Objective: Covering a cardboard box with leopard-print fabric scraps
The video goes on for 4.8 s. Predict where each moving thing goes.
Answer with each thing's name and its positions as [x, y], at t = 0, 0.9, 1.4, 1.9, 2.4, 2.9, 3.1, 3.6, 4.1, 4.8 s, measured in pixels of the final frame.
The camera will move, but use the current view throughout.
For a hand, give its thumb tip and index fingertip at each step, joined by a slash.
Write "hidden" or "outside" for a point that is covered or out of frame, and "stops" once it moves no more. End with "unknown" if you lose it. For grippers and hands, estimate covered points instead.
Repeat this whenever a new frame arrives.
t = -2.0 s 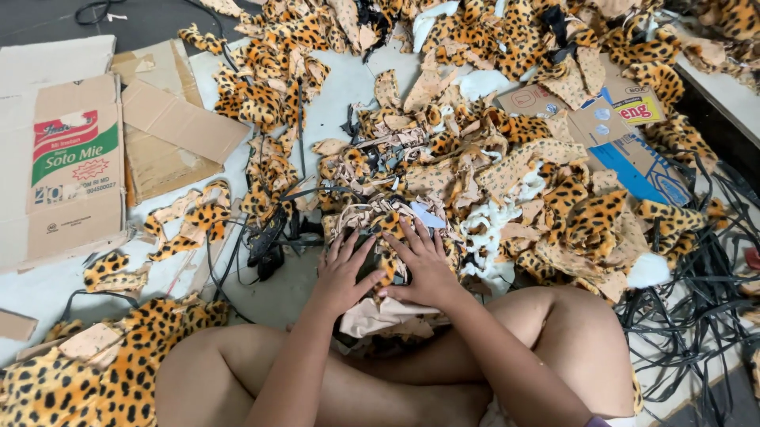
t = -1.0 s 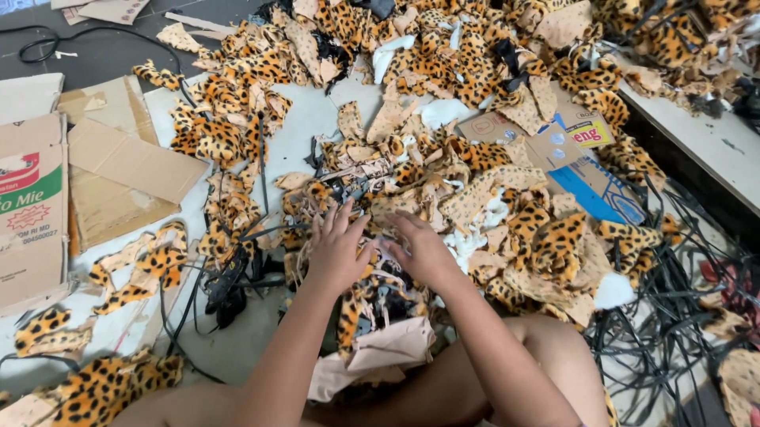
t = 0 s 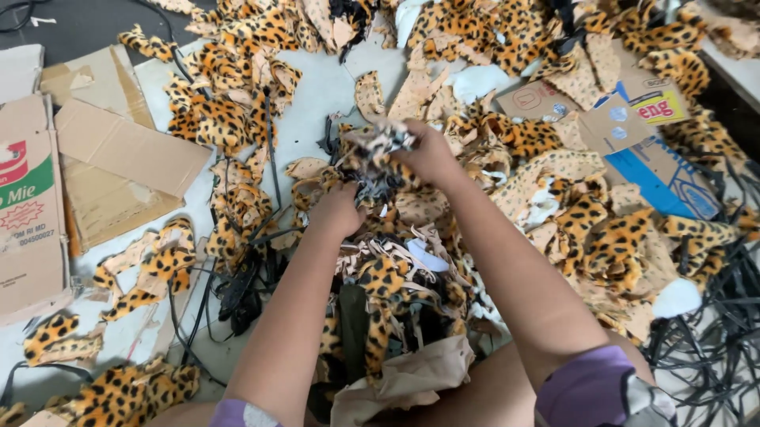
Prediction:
bunch of mixed gray and beige fabric shreds: [378, 157] [417, 358] [384, 349] [379, 356] [374, 350] [376, 342] [380, 357] [390, 335] [404, 339] [400, 333]
left hand: [365, 205]/[354, 185] [403, 355]/[413, 335] [386, 362]/[367, 317] [346, 363]/[344, 315] [333, 361]/[336, 310] [363, 355]/[325, 299] [381, 367]/[348, 303] [363, 342]/[361, 333] [381, 344]/[377, 331] [381, 343]/[357, 304]
right hand: [392, 163]/[391, 141] [433, 352]/[425, 306] [408, 345]/[395, 318] [425, 339]/[403, 323] [403, 353]/[385, 323] [402, 362]/[385, 322] [415, 372]/[390, 335] [421, 329]/[417, 308] [427, 334]/[428, 315] [445, 329]/[435, 308]

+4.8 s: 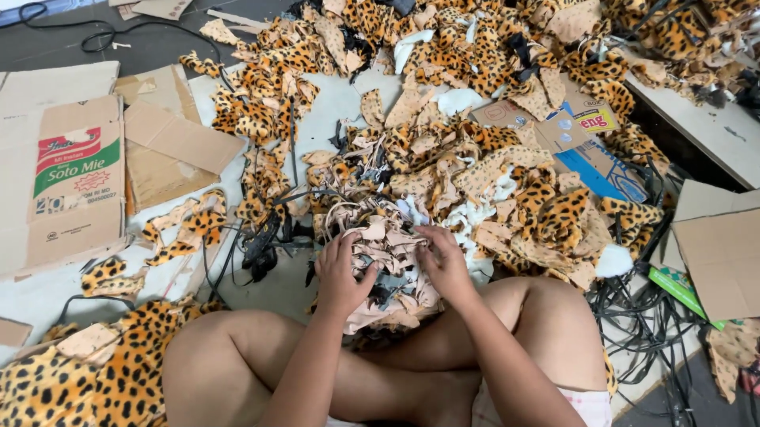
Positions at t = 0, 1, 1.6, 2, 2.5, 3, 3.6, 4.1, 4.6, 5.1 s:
bunch of mixed gray and beige fabric shreds: [387, 255] [367, 257] [366, 259] [369, 260] [375, 257] stops
long leopard-print fabric strip: [499, 164] [499, 164] [499, 164] [499, 164] [499, 164] [499, 164] [499, 164] [499, 164] [494, 165] [484, 176]
left hand: [372, 265]/[356, 234] [343, 249]/[342, 240] [351, 284]/[343, 261] [339, 288]/[338, 258] [386, 274]/[371, 239] [385, 274]/[370, 242] [378, 269]/[369, 240] [385, 271]/[370, 239] [461, 204]/[459, 191] [474, 178]/[455, 184]
right hand: [421, 250]/[414, 232] [380, 276]/[371, 265] [367, 293]/[360, 281] [388, 273]/[384, 265] [390, 287]/[390, 235] [385, 283]/[388, 238] [383, 268]/[381, 238] [387, 269]/[384, 238] [456, 213]/[455, 199] [461, 211]/[454, 194]

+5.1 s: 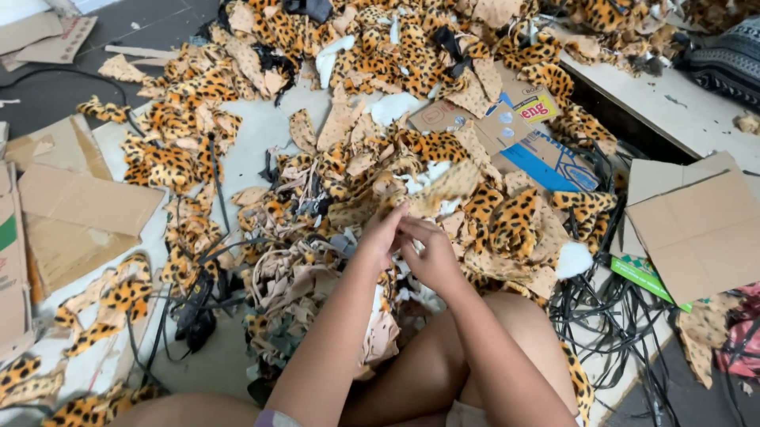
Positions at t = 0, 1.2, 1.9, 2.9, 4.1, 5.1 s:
long leopard-print fabric strip: [425, 193] [336, 255] [330, 257] [319, 259] stops
oblong leopard-print scrap with beige backing: hidden [347, 214] [347, 214] [347, 214] [347, 214] [376, 176]
left hand: [409, 203]/[396, 208] [240, 284]/[232, 283] [266, 283]/[252, 263] [325, 309]/[304, 271] [344, 230]/[327, 206] [367, 169]/[371, 151]
right hand: [399, 244]/[389, 226] [382, 243]/[390, 241] [371, 245]/[382, 238] [314, 298]/[316, 258] [354, 222]/[348, 200] [395, 206]/[403, 187]

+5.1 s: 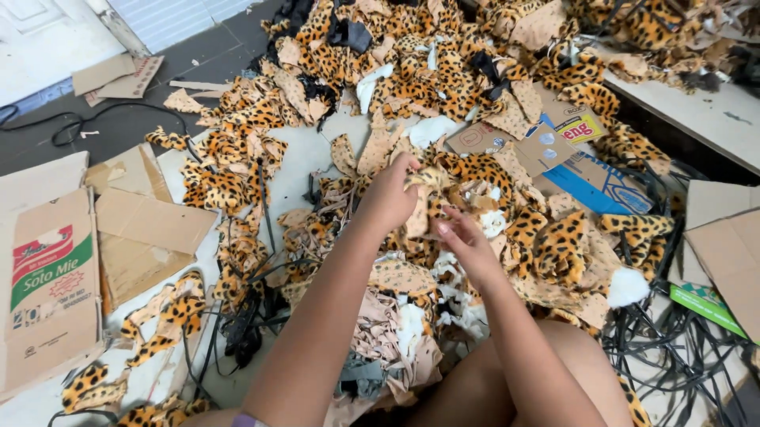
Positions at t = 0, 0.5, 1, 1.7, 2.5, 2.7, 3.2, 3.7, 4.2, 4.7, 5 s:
oblong leopard-print scrap with beige backing: [423, 199] [397, 326] [367, 355] [327, 350] [328, 338] stops
wide leopard-print scrap with beige backing: hidden hidden hidden hidden [449, 207] [449, 207] [449, 207] [449, 207] [449, 207] [435, 228] [413, 267]
left hand: [416, 193]/[419, 175] [359, 326]/[359, 310] [341, 343]/[335, 329] [291, 347]/[281, 325] [334, 367]/[310, 319] [353, 351]/[345, 314] [371, 338]/[351, 305] [366, 338]/[348, 302] [450, 272]/[439, 238] [400, 231]/[459, 240] [330, 252]/[391, 228]
right hand: [440, 228]/[445, 208] [418, 278]/[422, 260] [370, 318]/[370, 281] [348, 349]/[337, 329] [325, 381]/[329, 327] [361, 336]/[366, 297] [368, 333]/[369, 295] [366, 327]/[371, 289] [450, 255]/[449, 234] [464, 249]/[455, 235] [488, 303]/[472, 304]

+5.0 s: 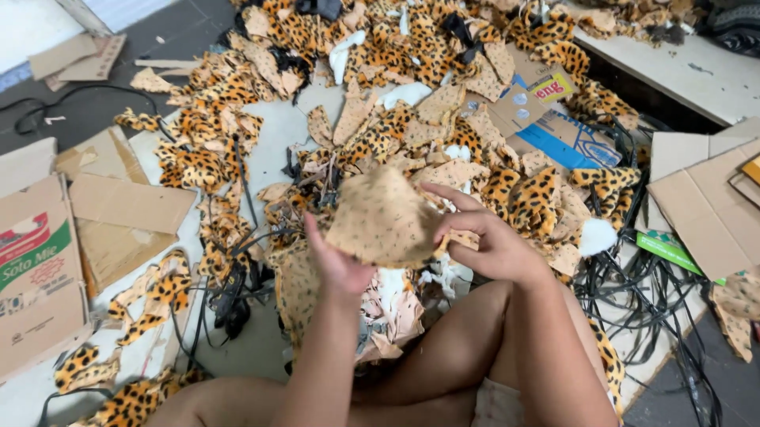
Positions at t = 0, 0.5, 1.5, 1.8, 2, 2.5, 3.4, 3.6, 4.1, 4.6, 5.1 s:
wide leopard-print scrap with beige backing: [382, 221] [393, 284] [384, 296] [386, 308] [377, 289] [380, 289] [373, 288] [369, 287] [374, 278] stops
left hand: [298, 208]/[360, 186] [355, 316]/[350, 296] [364, 316]/[356, 288] [412, 340]/[390, 300] [378, 321]/[381, 339] [363, 322]/[350, 296] [362, 335]/[358, 313] [358, 316]/[346, 294] [343, 308]/[327, 274] [337, 302]/[328, 270] [328, 296]/[325, 269]
right hand: [451, 246]/[435, 247] [408, 235]/[386, 245] [387, 246]/[377, 235] [374, 261]/[363, 252] [382, 246]/[373, 235] [392, 242]/[386, 238] [379, 236]/[375, 232] [368, 240]/[364, 238] [338, 283]/[344, 246] [338, 295]/[342, 256] [333, 300]/[332, 262]

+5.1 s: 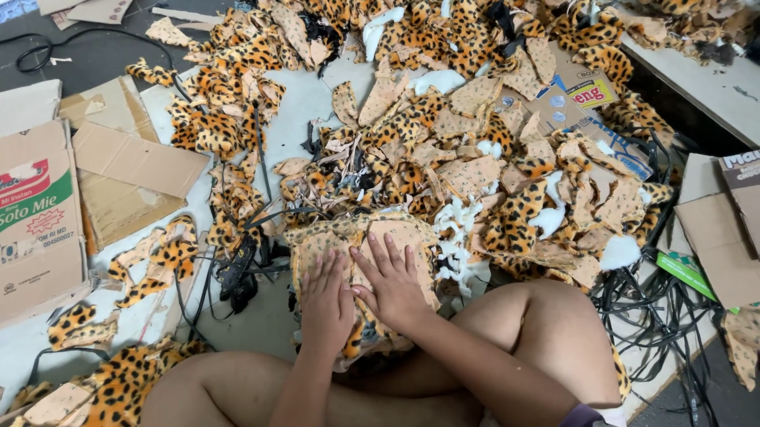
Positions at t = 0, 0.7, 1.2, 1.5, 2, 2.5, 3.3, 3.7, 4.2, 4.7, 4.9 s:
small leopard-print scrap with beige backing: [469, 177] [469, 177] [469, 177] [465, 173] [439, 177] [362, 278] [361, 308] stops
left hand: [345, 283]/[344, 255] [369, 278]/[350, 244] [445, 207]/[452, 176] [448, 201]/[447, 182] [449, 152]/[460, 176] [363, 283]/[369, 277] [333, 316]/[313, 302] [341, 318]/[326, 297] [358, 315]/[356, 279] [350, 285]/[333, 256] [353, 284]/[340, 254]
right hand: [352, 287]/[353, 248] [361, 274]/[359, 237] [455, 200]/[450, 187] [452, 197]/[452, 194] [448, 212]/[440, 219] [411, 251]/[380, 280] [393, 306]/[404, 292] [392, 300]/[395, 288] [360, 311]/[358, 277] [352, 288]/[359, 252] [355, 285]/[357, 251]

